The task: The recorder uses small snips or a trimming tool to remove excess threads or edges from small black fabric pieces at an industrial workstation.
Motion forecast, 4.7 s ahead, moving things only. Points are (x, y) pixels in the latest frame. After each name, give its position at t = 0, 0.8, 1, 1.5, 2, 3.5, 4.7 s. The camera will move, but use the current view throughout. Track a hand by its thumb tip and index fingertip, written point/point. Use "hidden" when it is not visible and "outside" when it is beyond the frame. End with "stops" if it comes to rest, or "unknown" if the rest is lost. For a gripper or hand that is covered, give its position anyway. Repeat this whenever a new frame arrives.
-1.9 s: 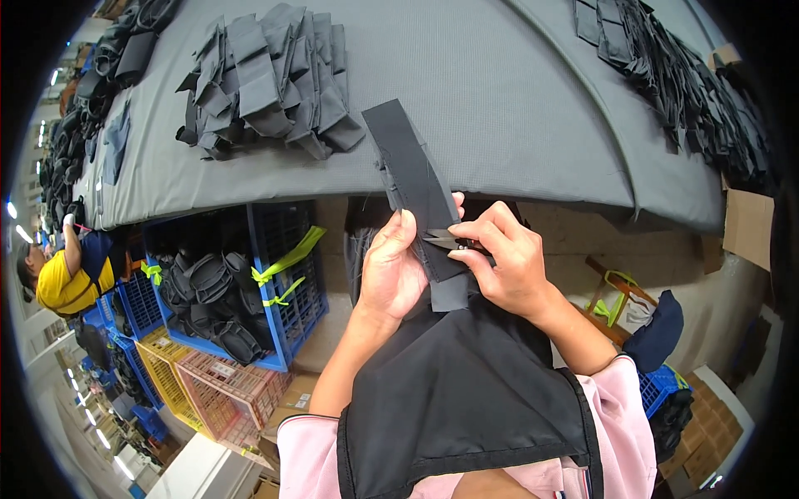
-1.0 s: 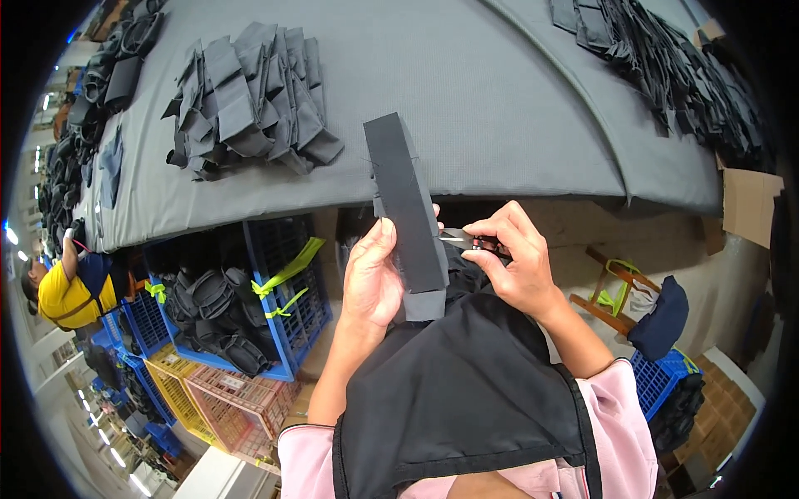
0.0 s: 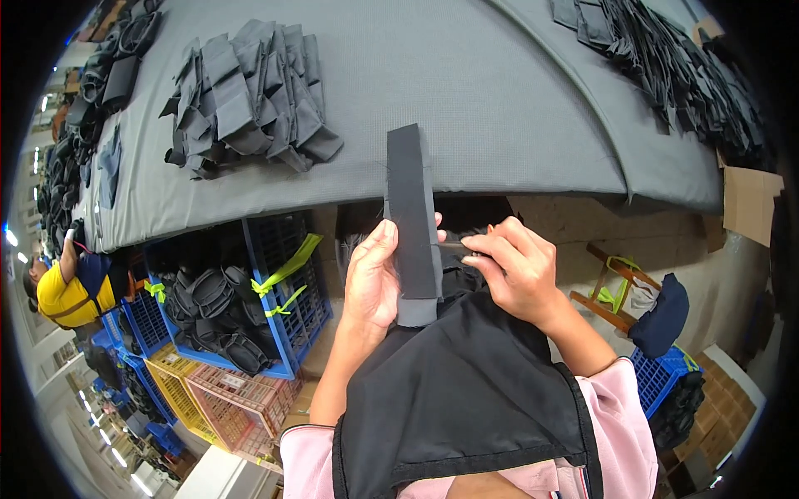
dark gray fabric strip: (412, 225) (393, 231) (399, 230) (403, 230) (409, 232) (420, 251) (429, 221)
small thread snips: (469, 247) (422, 277) (417, 281) (416, 279) (456, 255) (471, 234) (490, 182)
left hand: (389, 219)/(416, 207) (398, 232)/(402, 256) (398, 230)/(408, 259) (406, 242)/(415, 257) (383, 232)/(416, 215) (403, 229)/(431, 220) (445, 226)/(436, 184)
right hand: (471, 258)/(475, 243) (426, 283)/(425, 264) (421, 289)/(419, 270) (423, 289)/(418, 271) (428, 262)/(433, 231) (472, 240)/(471, 219) (482, 193)/(486, 174)

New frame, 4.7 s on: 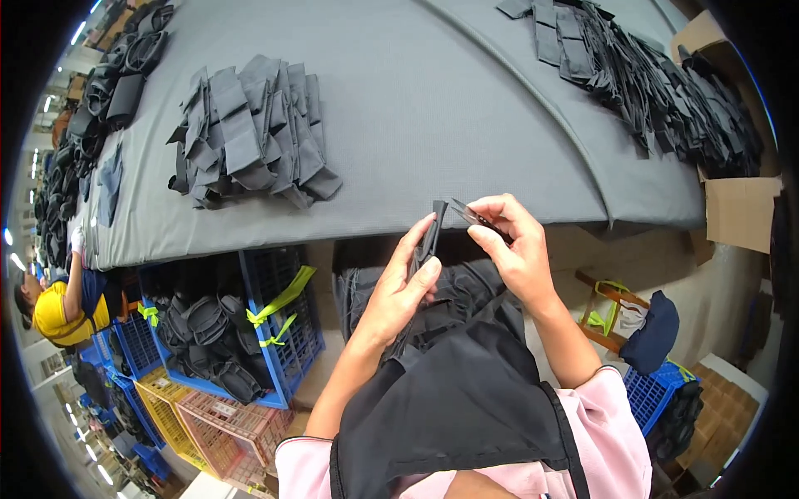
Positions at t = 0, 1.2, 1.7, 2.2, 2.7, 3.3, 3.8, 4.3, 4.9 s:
dark gray fabric strip: (423, 256) (424, 267) (418, 275) (423, 282) (429, 288) (433, 291) (436, 293) (428, 276) (431, 271)
small thread snips: (478, 220) (454, 207) (460, 255) (453, 259) (442, 258) (442, 262) (451, 263) (468, 249) (466, 255)
left hand: (437, 260)/(429, 221) (431, 268)/(438, 249) (404, 252)/(427, 243) (415, 264)/(429, 244) (428, 271)/(434, 244) (432, 274)/(441, 250) (432, 274)/(440, 253) (423, 259)/(428, 240) (434, 271)/(438, 269)
right hand: (471, 229)/(475, 212) (436, 214)/(440, 206) (457, 262)/(460, 239) (453, 264)/(453, 244) (446, 267)/(443, 247) (446, 270)/(443, 251) (450, 273)/(453, 253) (452, 263)/(459, 241) (446, 259)/(449, 247)

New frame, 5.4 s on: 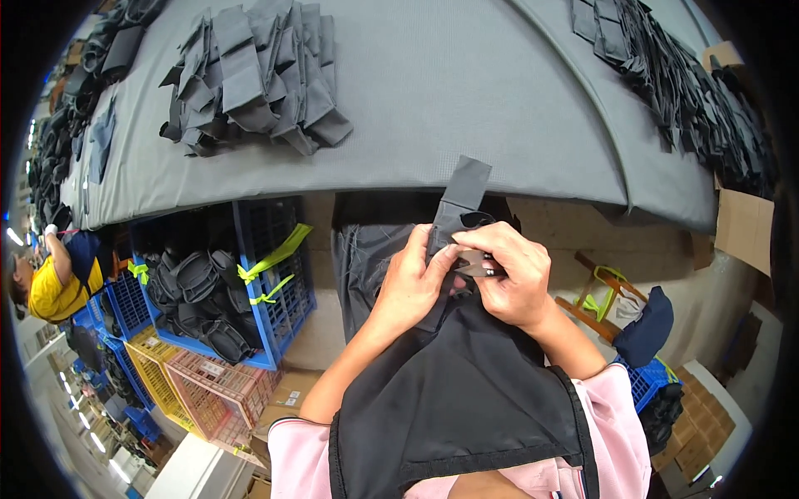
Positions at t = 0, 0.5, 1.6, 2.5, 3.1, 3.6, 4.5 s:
dark gray fabric strip: (447, 240) (448, 250) (452, 262) (448, 251) (446, 243) stops
small thread snips: (482, 266) (480, 252) (467, 256) (475, 268) (491, 263) (502, 231) (502, 232)
left hand: (455, 243)/(444, 240) (444, 251)/(447, 244) (451, 263)/(450, 261) (438, 255)/(440, 238) (440, 252)/(446, 239) (435, 257)/(438, 223) (435, 257)/(443, 233)
right hand: (473, 251)/(462, 232) (488, 256)/(483, 230) (475, 265)/(471, 245) (484, 275)/(477, 252) (496, 279)/(492, 257) (495, 239)/(506, 218) (500, 240)/(505, 220)

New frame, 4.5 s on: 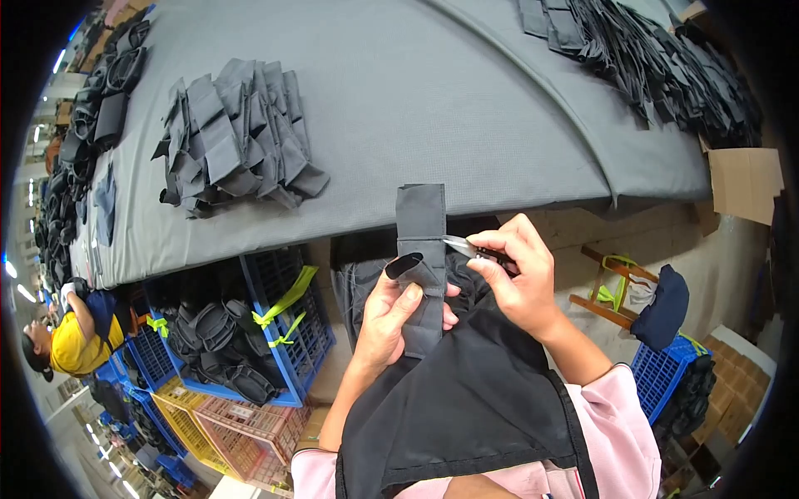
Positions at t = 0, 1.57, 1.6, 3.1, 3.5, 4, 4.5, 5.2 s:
dark gray fabric strip: (422, 268) (428, 271) (426, 270) (440, 270) (447, 272) (400, 254) (370, 241) (378, 242)
small thread snips: (476, 252) (477, 258) (477, 257) (451, 255) (452, 254) (469, 226) (438, 308) (437, 312)
left hand: (416, 286)/(424, 262) (422, 290)/(424, 256) (421, 290)/(423, 256) (435, 295)/(430, 256) (442, 297)/(436, 261) (389, 249)/(403, 232) (355, 234)/(368, 220) (362, 233)/(378, 222)
right hand: (475, 260)/(476, 241) (467, 261)/(474, 240) (468, 261)/(475, 241) (464, 265)/(459, 245) (473, 263)/(458, 246) (467, 236)/(465, 223) (443, 317)/(438, 300) (444, 320)/(437, 305)

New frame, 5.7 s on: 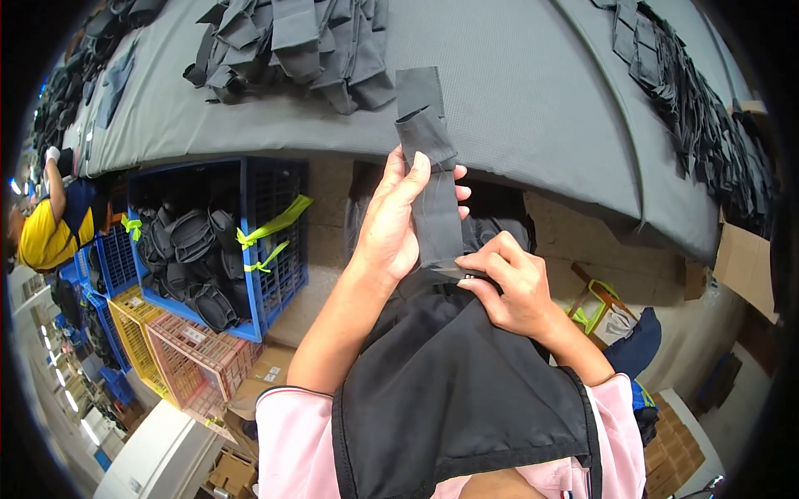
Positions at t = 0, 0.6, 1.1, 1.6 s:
small thread snips: (463, 273) (455, 272) (478, 252) (446, 300)
right hand: (466, 283)/(467, 262) (458, 280)/(458, 261) (458, 250)/(461, 209) (459, 283)/(451, 271)

